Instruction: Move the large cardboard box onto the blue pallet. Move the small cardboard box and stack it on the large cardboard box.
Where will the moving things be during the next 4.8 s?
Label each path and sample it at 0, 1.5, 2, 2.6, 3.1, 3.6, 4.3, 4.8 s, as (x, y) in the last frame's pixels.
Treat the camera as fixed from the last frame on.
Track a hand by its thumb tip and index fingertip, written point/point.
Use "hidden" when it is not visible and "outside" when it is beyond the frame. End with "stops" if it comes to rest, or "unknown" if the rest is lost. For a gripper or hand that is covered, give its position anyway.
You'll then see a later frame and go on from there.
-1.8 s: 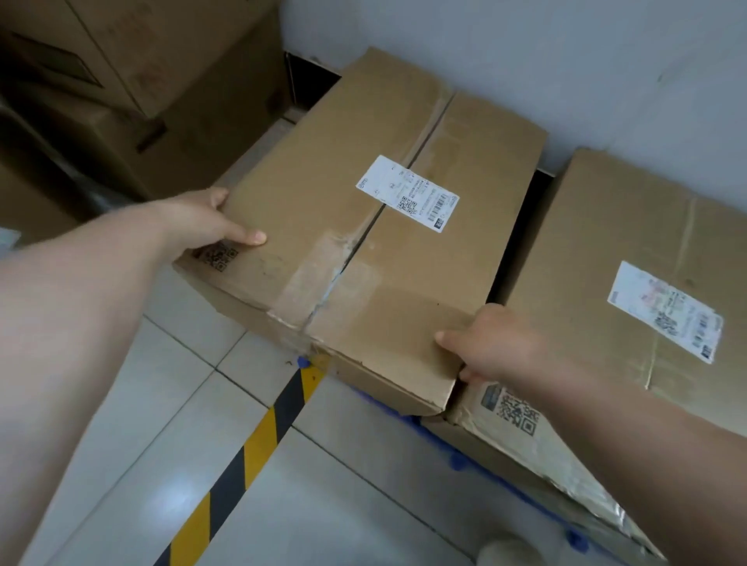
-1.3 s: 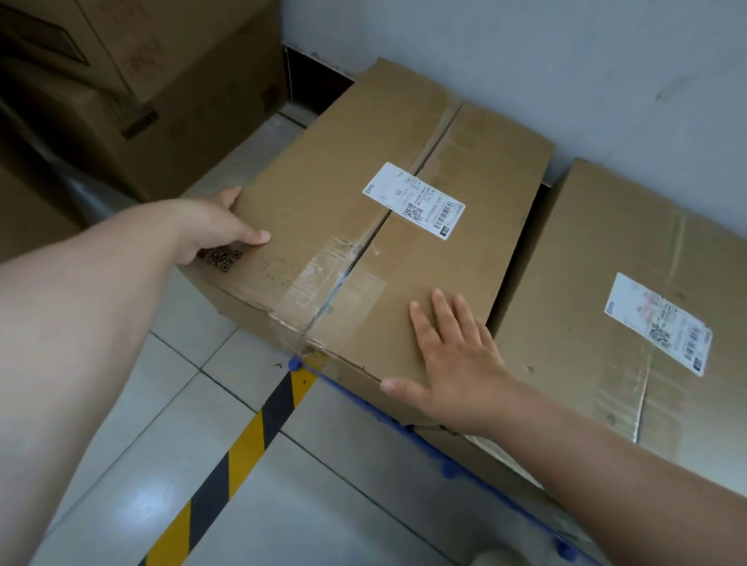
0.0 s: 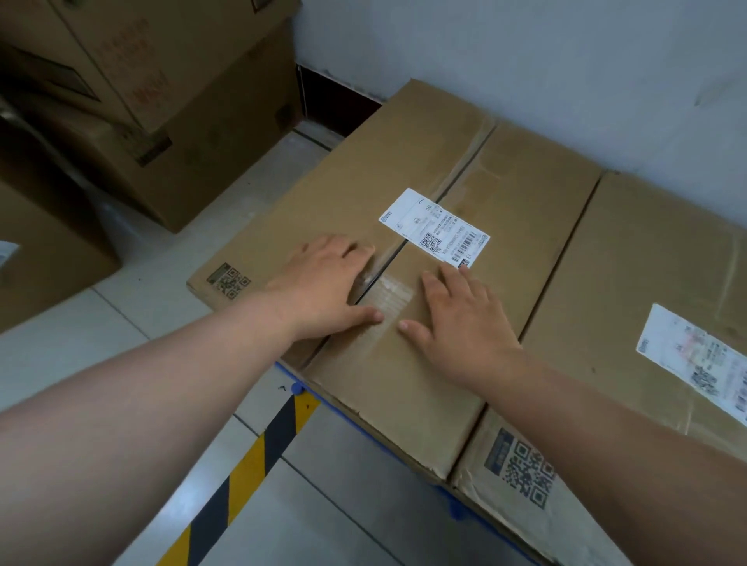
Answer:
large cardboard box: (403, 263) (378, 218) stops

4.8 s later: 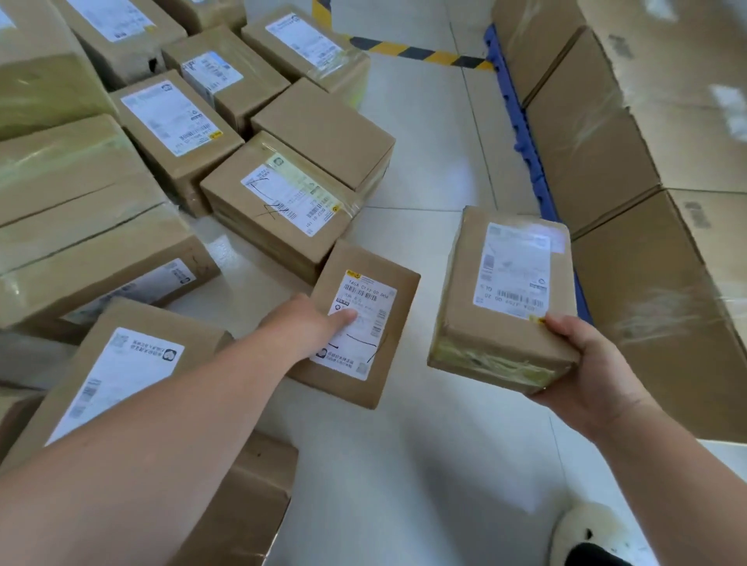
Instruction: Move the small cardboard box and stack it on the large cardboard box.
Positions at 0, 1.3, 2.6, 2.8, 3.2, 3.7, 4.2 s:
small box with yellow tape: (508, 298) outside outside outside outside outside outside
small box with scribbled label: (354, 323) (614, 77) outside outside outside outside outside
left hand: (357, 310)/(316, 316) (700, 92)/(640, 34) outside outside outside outside outside
right hand: (538, 319)/(520, 307) outside outside outside outside outside outside

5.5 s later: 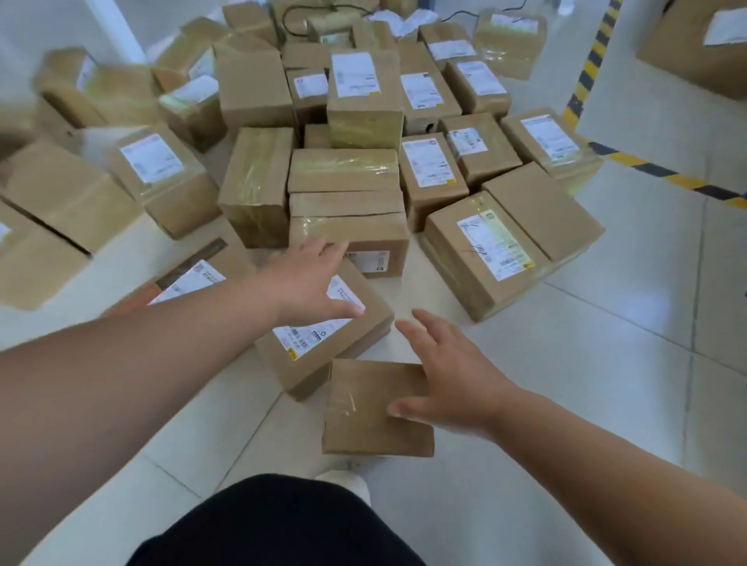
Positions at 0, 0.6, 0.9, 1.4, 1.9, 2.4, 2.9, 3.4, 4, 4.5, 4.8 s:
small box with large white label: (321, 324) (333, 320) (338, 326) (449, 224) outside outside outside outside outside outside outside
small box with folded-over label: (377, 408) (412, 339) (469, 294) (661, 165) outside outside outside outside outside outside outside
left hand: (363, 309)/(342, 234) (348, 359)/(332, 272) (366, 366)/(351, 275) (480, 247)/(459, 155) outside outside outside outside outside outside outside
right hand: (384, 405)/(394, 310) (416, 372)/(427, 274) (492, 274)/(528, 221) outside/(732, 164) outside outside outside outside outside outside outside

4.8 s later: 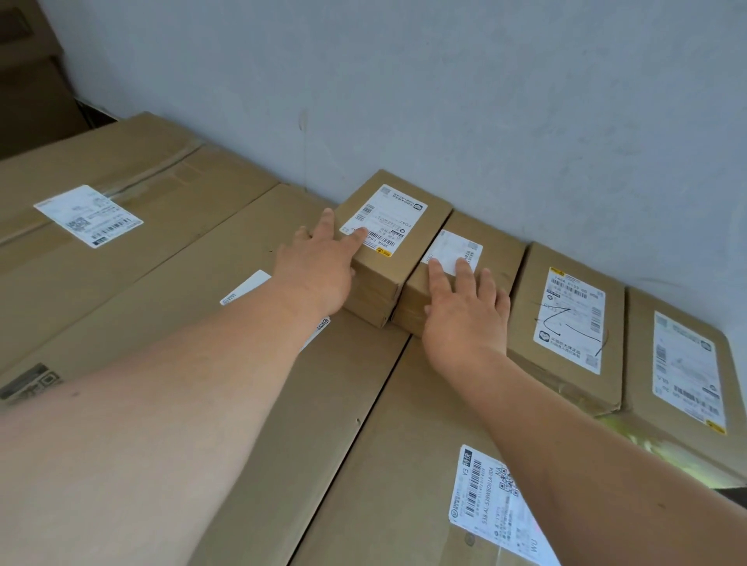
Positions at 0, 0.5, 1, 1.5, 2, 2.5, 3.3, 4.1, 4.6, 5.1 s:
small box with folded-over label: (462, 271) (426, 291) stops
small box with tape-covered label: outside outside outside outside outside outside outside outside outside (160, 207)
small box with yellow-taped ends: outside outside outside outside outside outside outside hidden hidden (15, 145)
left hand: (350, 262)/(360, 220) (292, 331)/(279, 252) outside unknown
right hand: (437, 308)/(441, 249) (340, 334)/(364, 270) outside/(8, 486) outside outside outside outside outside outside/(73, 175) (126, 187)/(236, 171)

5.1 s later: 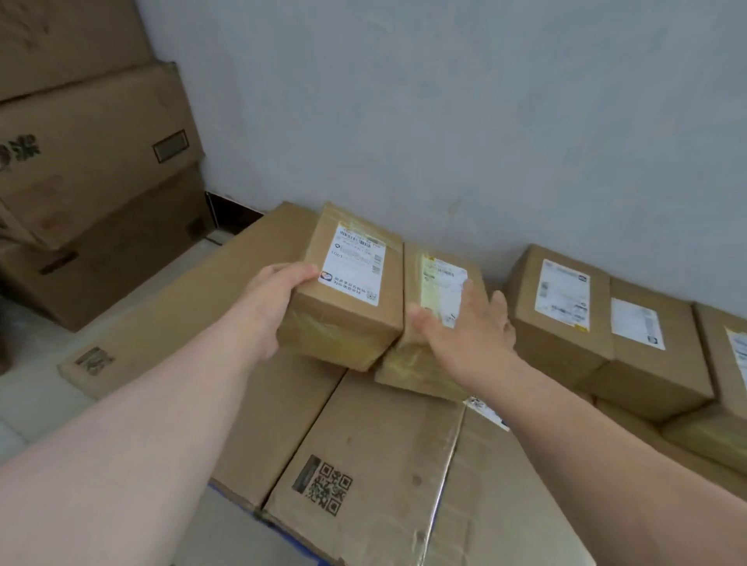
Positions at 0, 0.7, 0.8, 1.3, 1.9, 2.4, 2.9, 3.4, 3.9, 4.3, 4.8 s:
small box with tape-covered label: (438, 317) (468, 288) (470, 286) (472, 275) (478, 280) stops
small box with yellow-taped ends: (347, 284) (389, 263) (395, 259) (400, 250) stops
small box with clear tape: (28, 554) (28, 554) (28, 554) (28, 554) (28, 554) (28, 554) (15, 545) outside outside outside outside
left hand: (318, 270)/(312, 271) (366, 272)/(361, 238) (370, 265)/(368, 234) (379, 252)/(367, 227) (227, 331)/(195, 289) outside outside outside outside outside unknown
right hand: (411, 304)/(471, 275) (436, 315)/(453, 272) (439, 310)/(455, 268) (445, 300)/(460, 258) (288, 345)/(302, 296) (35, 519)/(41, 438) outside/(7, 539) outside outside outside outside

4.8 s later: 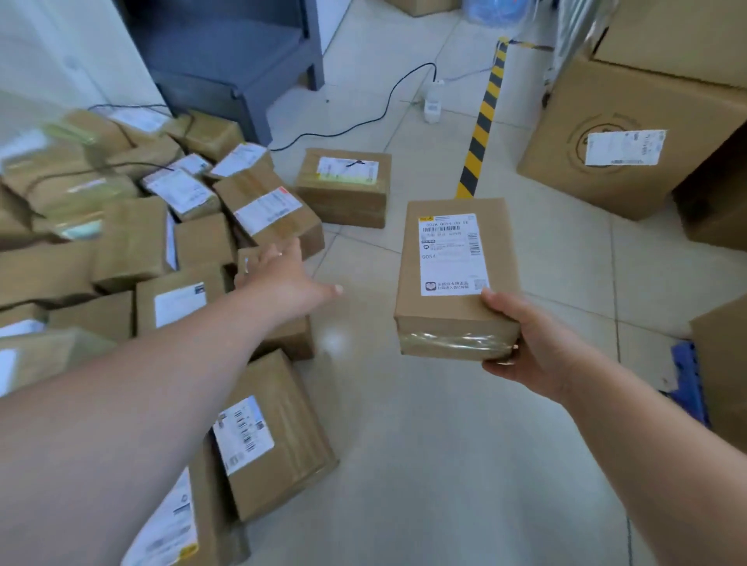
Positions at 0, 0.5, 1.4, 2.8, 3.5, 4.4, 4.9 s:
small box with clear tape: (458, 278) (395, 320) (445, 314) outside outside outside outside
small narrow box with white label: (280, 321) (280, 321) (318, 275) outside outside outside outside
left hand: (343, 282)/(292, 236) (301, 394)/(264, 364) (338, 299)/(288, 259) outside outside outside outside
right hand: (479, 296)/(476, 298) (406, 340)/(412, 340) (457, 335)/(460, 332) outside outside outside outside

